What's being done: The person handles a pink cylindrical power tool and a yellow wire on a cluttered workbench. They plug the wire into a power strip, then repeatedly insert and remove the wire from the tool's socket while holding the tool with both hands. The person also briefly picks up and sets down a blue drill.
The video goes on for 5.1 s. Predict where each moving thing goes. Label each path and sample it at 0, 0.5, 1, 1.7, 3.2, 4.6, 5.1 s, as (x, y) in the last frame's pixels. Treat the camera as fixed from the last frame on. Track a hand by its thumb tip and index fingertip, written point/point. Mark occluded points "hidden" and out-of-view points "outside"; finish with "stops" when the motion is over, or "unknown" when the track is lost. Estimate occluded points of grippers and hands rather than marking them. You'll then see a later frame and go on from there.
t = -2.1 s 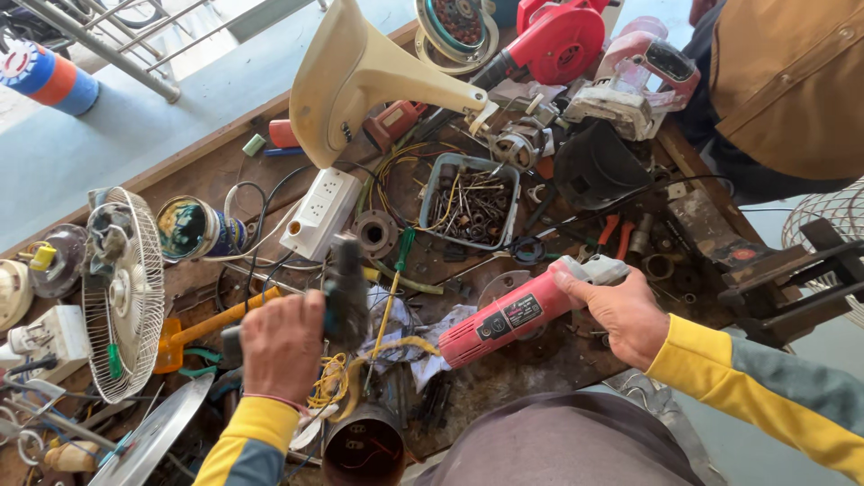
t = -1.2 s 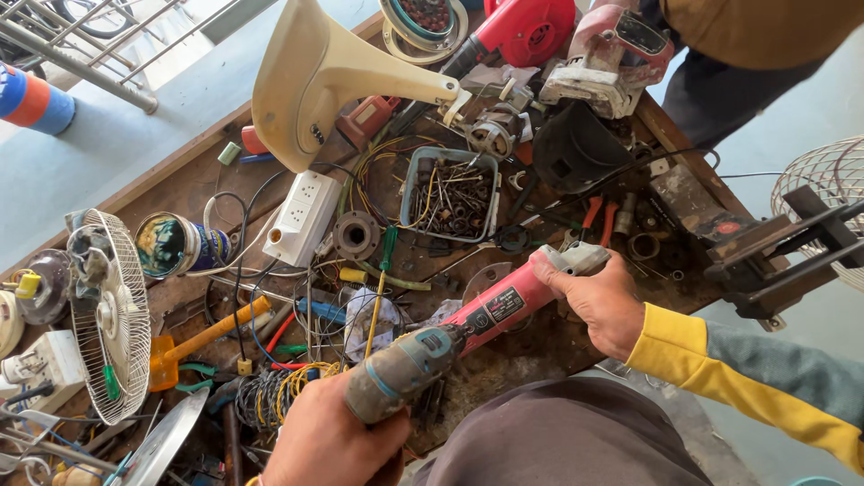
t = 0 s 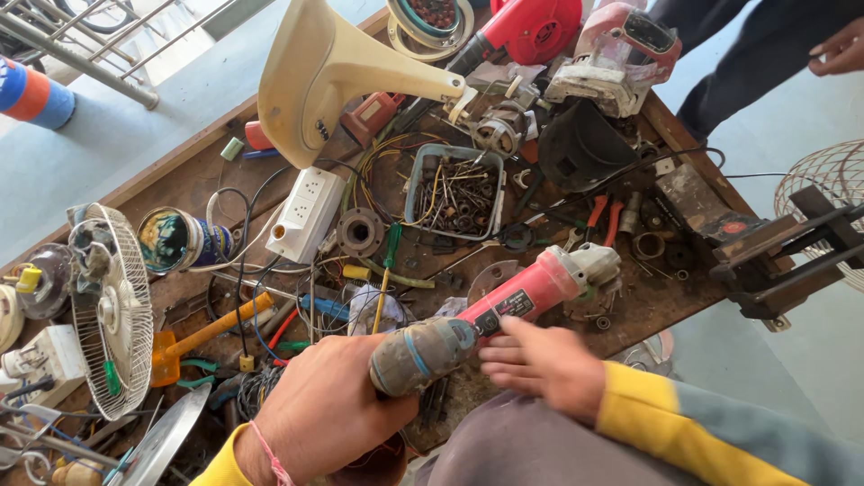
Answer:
blue cordless drill: (421, 354) (318, 347) stops
small green-handled screwdriver: hidden hidden hidden hidden hidden (384, 384) (439, 353)
twisted yellow wire: (323, 387) (323, 387) (323, 387) (358, 369) (298, 403) stops
left hand: (413, 400)/(399, 380) (339, 381)/(337, 346) (317, 364)/(303, 327) (394, 367)/(388, 352) (408, 368)/(396, 370) (377, 393)/(373, 391) (433, 369)/(431, 350)
right hand: (518, 323)/(503, 344) (488, 330)/(486, 343) (644, 313)/(638, 326) (638, 309)/(635, 317) (619, 264)/(597, 248) (590, 252)/(582, 255) (543, 267)/(602, 256)

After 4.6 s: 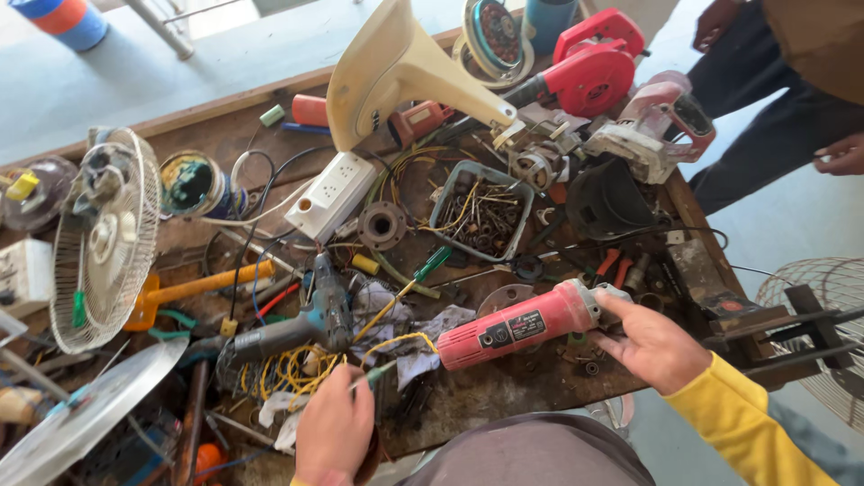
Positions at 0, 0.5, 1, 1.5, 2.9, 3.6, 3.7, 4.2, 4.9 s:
pink angle grinder: (532, 323) (530, 317) (530, 320) (563, 298) (547, 311) (547, 311) (547, 311) (549, 319) (576, 310)
small green-handled screwdriver: (373, 375) (447, 353) hidden hidden hidden hidden hidden hidden hidden
left hand: (365, 383)/(359, 380) (439, 367)/(439, 348) (449, 363)/(454, 345) (488, 356)/(501, 339) (564, 327)/(578, 320) (494, 323)/(503, 314) (480, 331)/(487, 320) (486, 353)/(468, 338) (534, 340)/(543, 329)
right hand: (599, 295)/(588, 296) (553, 297)/(607, 302) (550, 303)/(609, 305) (551, 299)/(617, 303) (502, 351)/(493, 354) (506, 345)/(497, 360) (517, 337)/(509, 353) (534, 330)/(533, 347) (515, 352)/(504, 359)

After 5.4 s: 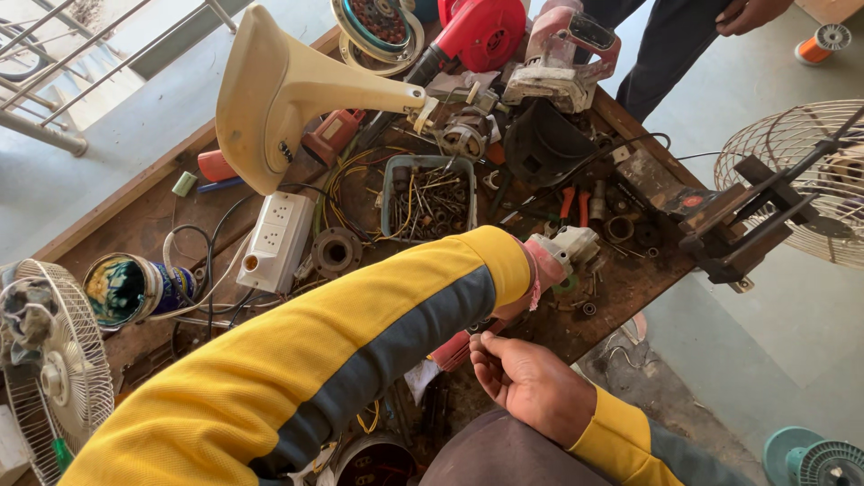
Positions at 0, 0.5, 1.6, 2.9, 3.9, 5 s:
pink angle grinder: (543, 265) (543, 265) (512, 296) (520, 294) (533, 296) (528, 289)
left hand: (516, 308)/(521, 295) (517, 307)/(521, 296) (475, 310)/(480, 299) (452, 359)/(453, 348) (457, 371)/(462, 350) (460, 371)/(456, 342)
right hand: (489, 336)/(481, 344) (490, 340)/(483, 346) (498, 317)/(496, 330) (499, 317)/(497, 330) (488, 305)/(497, 318) (481, 293)/(484, 306)

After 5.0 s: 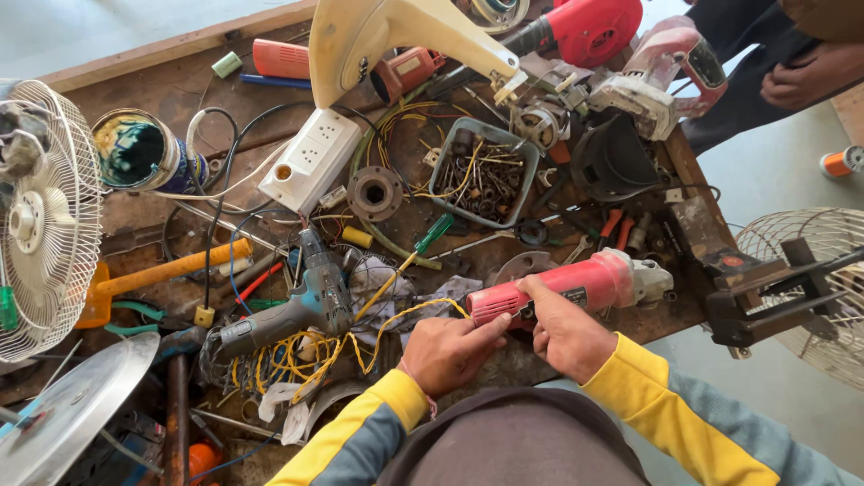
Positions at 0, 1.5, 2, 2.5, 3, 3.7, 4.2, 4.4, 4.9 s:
pink angle grinder: (567, 289) (578, 298) (578, 301) (581, 300) (581, 297) (570, 295) stops
small green-handled screwdriver: hidden (507, 321) hidden hidden hidden (494, 294) (474, 394) (509, 401) hidden
left hand: (499, 347)/(507, 318) (527, 329)/(508, 320) (523, 328)/(504, 334) (524, 334)/(489, 337) (534, 326)/(506, 330) (514, 303)/(502, 300) (478, 406)/(478, 394) (512, 411)/(514, 392) (575, 356)/(574, 342)
right hand: (526, 278)/(524, 292) (571, 275)/(574, 292) (569, 278)/(571, 300) (575, 278)/(576, 298) (571, 277)/(570, 303) (572, 272)/(566, 293) (573, 272)/(570, 302) stops

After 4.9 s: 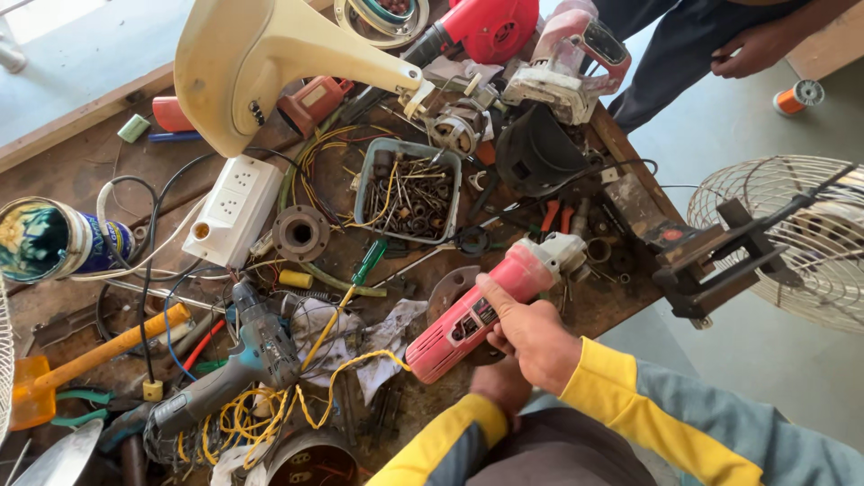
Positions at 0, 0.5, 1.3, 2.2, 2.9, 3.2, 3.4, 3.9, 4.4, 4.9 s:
pink angle grinder: (486, 304) (488, 301) (490, 307) (479, 327) (481, 315) (493, 299) (496, 293) (503, 283) (498, 291) (494, 289)
left hand: (524, 358)/(523, 343) (533, 407)/(527, 398) (462, 379)/(431, 345) (446, 396)/(420, 347) (420, 387)/(415, 376) (431, 366)/(424, 368) (452, 353)/(441, 356) (465, 347)/(473, 327) (451, 330)/(464, 323) (449, 326)/(450, 326)
right hand: (485, 280)/(493, 311) (484, 286)/(491, 309) (508, 266)/(511, 279) (491, 279)/(501, 300) (470, 291)/(483, 321) (464, 307)/(472, 335) (463, 309)/(475, 334) (474, 322)/(476, 331) (496, 284)/(495, 295) (508, 273)/(510, 282)

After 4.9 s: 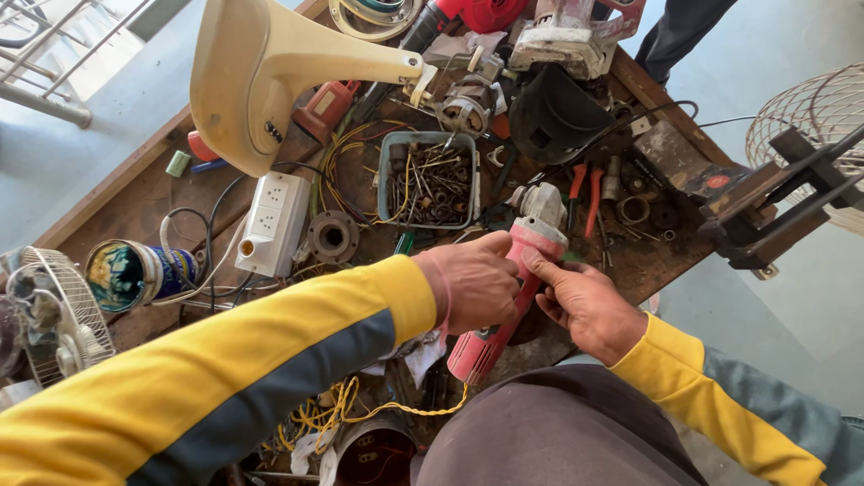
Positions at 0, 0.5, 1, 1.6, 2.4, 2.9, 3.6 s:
pink angle grinder: (513, 281) (510, 281) (510, 281) (510, 281) (489, 288) (500, 293) (500, 291)
small green-handled screwdriver: hidden hidden hidden (429, 343) (447, 344) (446, 347) (450, 333)
left hand: (475, 320)/(476, 319) (467, 314)/(479, 312) (488, 328)/(476, 325) (434, 343)/(425, 337) (446, 356)/(440, 353) (448, 354)/(444, 348) (452, 339)/(449, 334)
right hand: (535, 256)/(540, 264) (515, 333)/(509, 346) (502, 335)/(500, 342) (491, 322)/(479, 329) (495, 263)/(507, 270) (515, 274)/(522, 282) (515, 274)/(519, 282)

